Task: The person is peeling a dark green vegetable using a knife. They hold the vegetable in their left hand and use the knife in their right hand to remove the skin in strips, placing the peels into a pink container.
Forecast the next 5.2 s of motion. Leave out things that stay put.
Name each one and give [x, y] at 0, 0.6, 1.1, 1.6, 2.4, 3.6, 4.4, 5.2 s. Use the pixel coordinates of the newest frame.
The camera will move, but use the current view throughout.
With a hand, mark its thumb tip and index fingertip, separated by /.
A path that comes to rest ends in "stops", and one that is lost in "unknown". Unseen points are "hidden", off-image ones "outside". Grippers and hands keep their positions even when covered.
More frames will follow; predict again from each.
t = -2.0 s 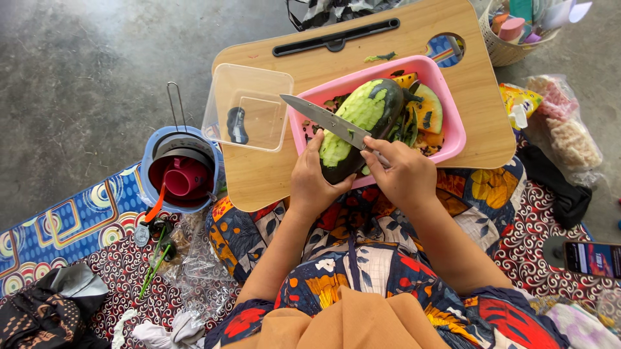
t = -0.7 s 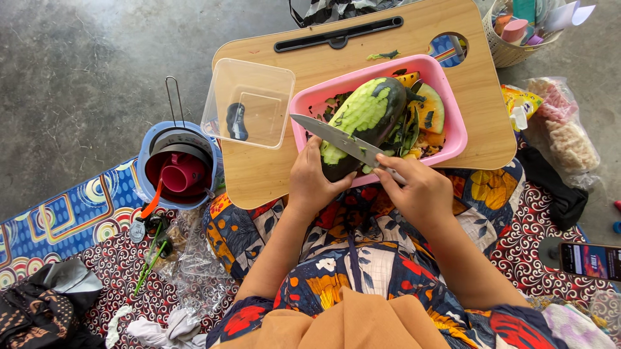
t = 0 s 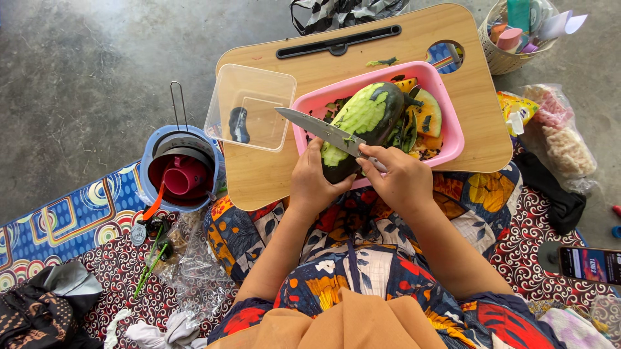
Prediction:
steel kitchen knife: [333, 136] [355, 147] [351, 145] [343, 140] [352, 148] [334, 168] [339, 172] [335, 166]
right hand: [360, 162]/[363, 148] [382, 173]/[385, 160] [379, 171]/[383, 157] [370, 166]/[373, 153] [387, 181]/[389, 164] [363, 194]/[363, 183] [367, 197]/[368, 186] [364, 191]/[365, 178]

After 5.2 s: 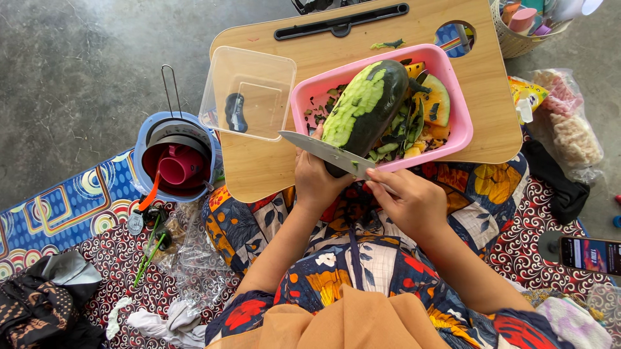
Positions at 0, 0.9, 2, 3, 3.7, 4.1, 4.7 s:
dark green oblong vegetable: [365, 115] [365, 114] [364, 115] [373, 125] stops
steel kitchen knife: [339, 158] [347, 160] [347, 157] [348, 153] [347, 157] [330, 149] [357, 160]
left hand: [358, 173]/[318, 127] [359, 173]/[320, 126] [357, 170]/[322, 126] [355, 171]/[329, 137] [360, 174]/[323, 130] stops
right hand: [369, 185]/[371, 172] [378, 186]/[379, 173] [376, 184]/[378, 171] [374, 179]/[375, 165] [379, 185]/[380, 172] [360, 176]/[361, 164] [387, 187]/[388, 174]

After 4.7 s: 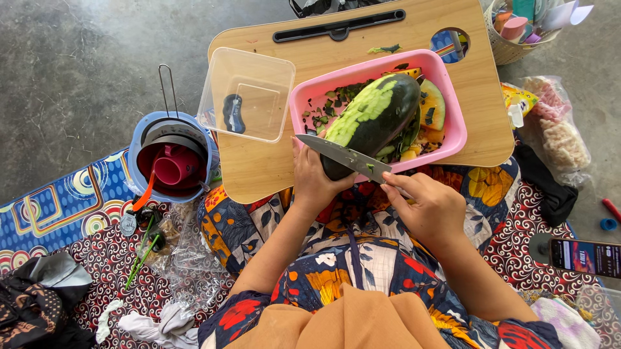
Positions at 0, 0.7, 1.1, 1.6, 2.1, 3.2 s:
steel kitchen knife: [355, 161] [348, 158] [335, 150] [361, 160] [331, 147] [357, 154]
right hand: [385, 188]/[386, 175] [378, 183]/[380, 170] [365, 174]/[366, 163] [392, 188]/[393, 175] [364, 170]/[364, 160] [389, 179]/[390, 166]

